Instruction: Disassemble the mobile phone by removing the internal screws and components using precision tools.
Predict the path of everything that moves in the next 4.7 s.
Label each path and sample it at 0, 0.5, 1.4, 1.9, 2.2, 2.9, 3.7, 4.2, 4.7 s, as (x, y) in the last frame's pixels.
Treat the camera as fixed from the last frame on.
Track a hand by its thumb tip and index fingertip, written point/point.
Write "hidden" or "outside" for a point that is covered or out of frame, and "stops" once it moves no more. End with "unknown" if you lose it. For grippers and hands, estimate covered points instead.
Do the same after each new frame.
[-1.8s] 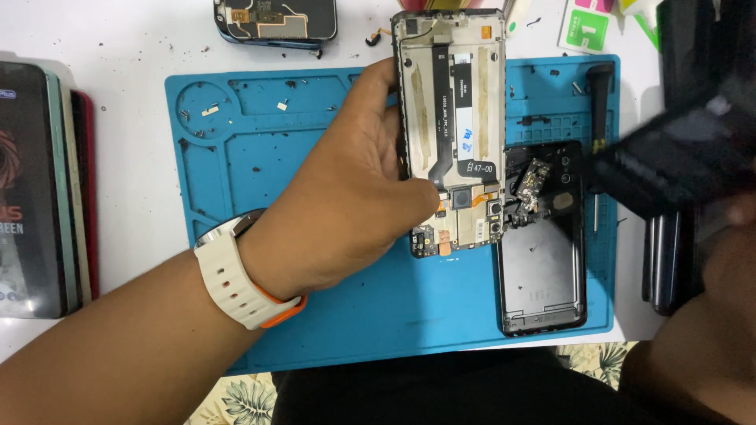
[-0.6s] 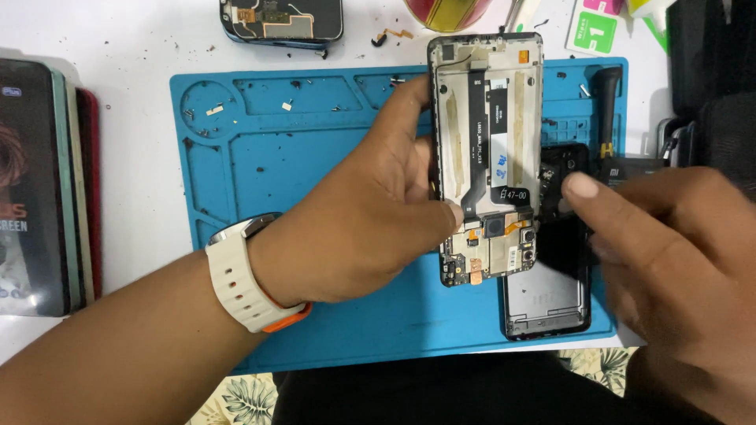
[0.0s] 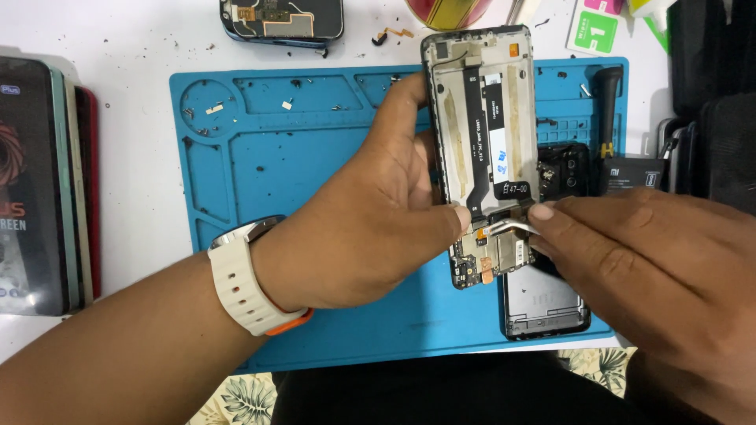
opened phone chassis with motherboard: (482, 156) (481, 154) (481, 155) (488, 159) (492, 163) (484, 168) (456, 134) (460, 139) (463, 139)
curved metal tweezers: (523, 228) (522, 219) (517, 221) (511, 221) (502, 227) (622, 167) (586, 254) (592, 309) (647, 276)
long black flex cable: (476, 139) (475, 137) (478, 141) (485, 144) (488, 149) (547, 135) (558, 256) (544, 256) (535, 263)
fingerprint sensor with orange ribbon: (501, 221) (500, 219) (498, 219) (503, 226) (500, 227) (493, 228) (476, 198) (477, 201) (479, 204)
left hand: (476, 207)/(480, 81) (480, 206)/(478, 73) (481, 212)/(475, 69) (483, 220)/(482, 73) (484, 229)/(482, 76) (462, 222)/(480, 85) (442, 182)/(440, 48) (445, 186)/(452, 51) (453, 188)/(456, 55)
right hand: (548, 268)/(528, 210) (538, 238)/(531, 209) (537, 238)/(526, 209) (529, 242)/(522, 209) (535, 250)/(515, 216) (639, 190)/(647, 156) (645, 350)/(594, 260) (598, 349)/(568, 263) (622, 315)/(617, 240)

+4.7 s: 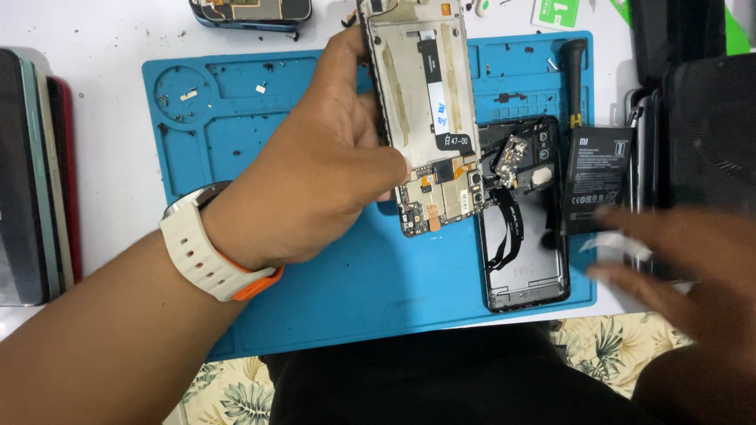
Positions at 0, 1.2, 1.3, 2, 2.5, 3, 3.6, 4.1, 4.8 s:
black Mi battery: (598, 181) (530, 216) (530, 217) (569, 198) (534, 222) (529, 215) stops
curved metal tweezers: (621, 244) (546, 258) (545, 258) (579, 251) (553, 267) (558, 268) (582, 240) (609, 208) (519, 246)
left hand: (418, 156)/(413, 27) (403, 158)/(403, 23) (403, 155)/(408, 22) (407, 156)/(404, 24) (402, 151)/(400, 23) (403, 151)/(405, 20) (416, 155)/(410, 33) (416, 158)/(409, 31) (405, 144)/(393, 26)
right hand: (600, 284)/(591, 212) (545, 282)/(518, 203) (542, 283)/(514, 205) (573, 262)/(561, 187) (550, 285)/(524, 214) (555, 286)/(527, 221) (631, 192)/(611, 194) (545, 231)/(581, 223) (524, 255)/(516, 228)

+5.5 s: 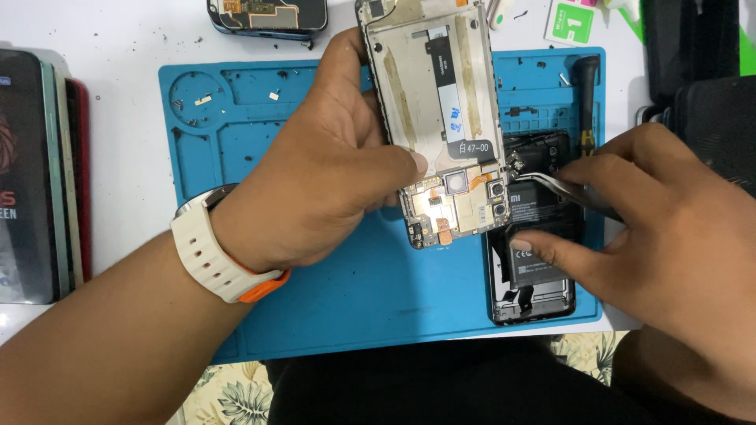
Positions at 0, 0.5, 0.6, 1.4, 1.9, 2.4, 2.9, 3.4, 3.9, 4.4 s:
opened phone chassis with motherboard: (436, 118) (446, 126) (456, 132) (497, 253) (466, 267) (450, 266) (455, 258) (451, 259) (444, 264) (445, 269)
curved metal tweezers: (567, 192) (688, 206) (646, 232) (691, 211) (724, 195) (544, 216) (536, 195) (531, 195) (524, 206) (520, 198)
fingerprint sensor with orange ribbon: (457, 183) (472, 198) (486, 206) (579, 237) (513, 237) (502, 237) (502, 221) (500, 217) (498, 232) (493, 222)
left hand: (425, 159)/(415, 37) (435, 164)/(425, 70) (444, 176)/(432, 79) (442, 264)/(512, 247) (486, 247)/(419, 245) (483, 224)/(412, 237) (478, 221)/(436, 249) (481, 221)/(421, 236) (481, 219)/(412, 237) (479, 220)/(410, 231)
right hand: (532, 246)/(572, 172) (572, 215)/(655, 261) (543, 261)/(621, 260) (622, 193)/(685, 177) (633, 149)/(681, 211) (552, 239)/(551, 189) (548, 211)/(556, 169) (547, 213)/(554, 175) (544, 216)/(536, 182) (550, 240)/(534, 187)

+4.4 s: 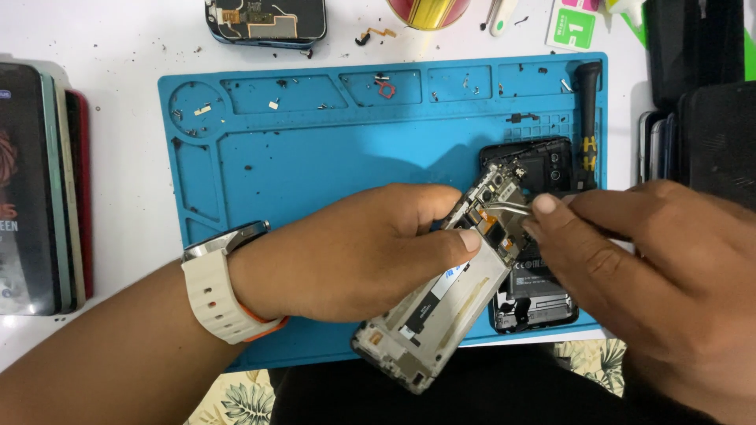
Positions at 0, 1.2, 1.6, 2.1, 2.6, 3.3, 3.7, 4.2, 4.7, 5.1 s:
opened phone chassis with motherboard: (446, 281) (447, 289) (445, 296) (442, 289) (441, 289) (419, 198) (427, 206) (437, 234) (441, 257) (442, 262)
curved metal tweezers: (522, 209) (527, 211) (521, 217) (517, 227) (520, 214) (566, 142) (559, 156) (549, 170) (527, 201) (526, 201)
fingerprint sensor with orange ribbon: (495, 234) (498, 239) (503, 254) (502, 257) (502, 241) (533, 150) (538, 159) (534, 164) stops
left hand: (481, 231)/(412, 243) (479, 239)/(412, 249) (481, 250)/(413, 259) (473, 249)/(410, 255) (470, 240)/(412, 251) (420, 156)/(452, 168) (431, 163)/(426, 197) (442, 214)/(419, 226) (461, 232)/(449, 253) (464, 234)/(443, 258)
right hand: (553, 251)/(536, 198) (539, 237)/(544, 199) (550, 258)/(532, 212) (563, 238)/(526, 220) (581, 239)/(535, 209) (614, 165)/(588, 145) (594, 172)/(577, 159) (588, 197)/(575, 175) (555, 215)/(540, 200) (561, 214)/(542, 199)

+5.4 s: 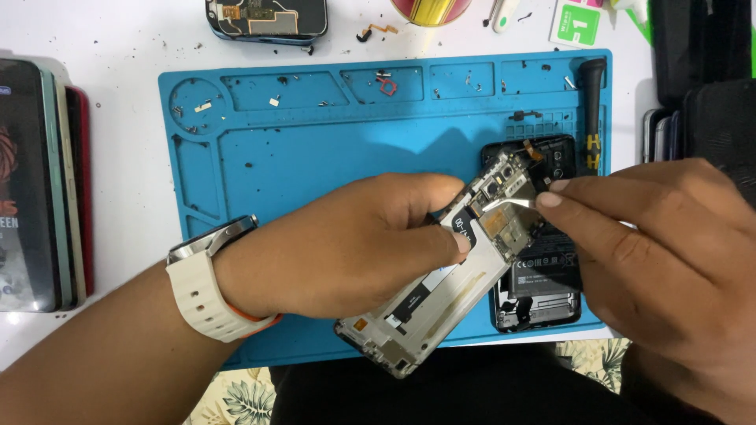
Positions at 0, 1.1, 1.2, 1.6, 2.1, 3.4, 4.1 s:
opened phone chassis with motherboard: (442, 266) (443, 273) (443, 273) (445, 276) (448, 275) (520, 272) (522, 240)
curved metal tweezers: (524, 203) (527, 208) (527, 207) (528, 211) (526, 211) (586, 270) (606, 279)
left hand: (467, 239)/(425, 252) (466, 244)/(422, 258) (468, 241)/(434, 265) (468, 242)/(433, 266) (470, 243)/(414, 249) (525, 306)/(571, 242) (513, 268)/(549, 200)
right hand: (579, 207)/(541, 205) (579, 232)/(542, 206) (574, 236)/(544, 204) (578, 224)/(539, 209) (575, 226)/(540, 209) (539, 250)/(552, 239) (548, 246)/(560, 186)

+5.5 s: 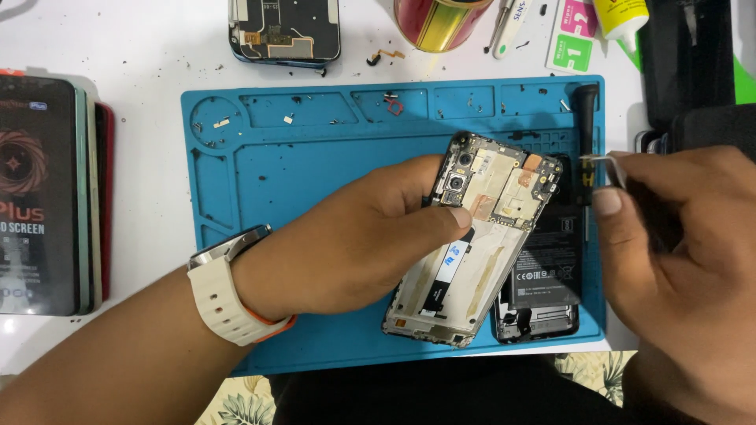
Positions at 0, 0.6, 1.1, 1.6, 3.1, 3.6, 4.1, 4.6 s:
opened phone chassis with motherboard: (470, 238) (453, 207) (433, 195) (443, 211) (452, 246) (450, 272) stops
curved metal tweezers: (618, 177) (595, 203) hidden hidden hidden hidden hidden hidden
black and yellow screwdriver: (586, 156) (586, 156) (586, 156) (611, 124) hidden (626, 252) (637, 239) (654, 244)
left hand: (463, 208)/(494, 221) (444, 163)/(479, 162) (422, 146)/(451, 146) (440, 166)/(477, 166) (458, 209)/(433, 230) (472, 232)/(452, 252) (477, 227)/(425, 238) (474, 223)/(427, 239)
right hand: (608, 192)/(608, 160) (564, 240)/(584, 160) (601, 165)/(638, 117) (609, 172)/(595, 144) unknown

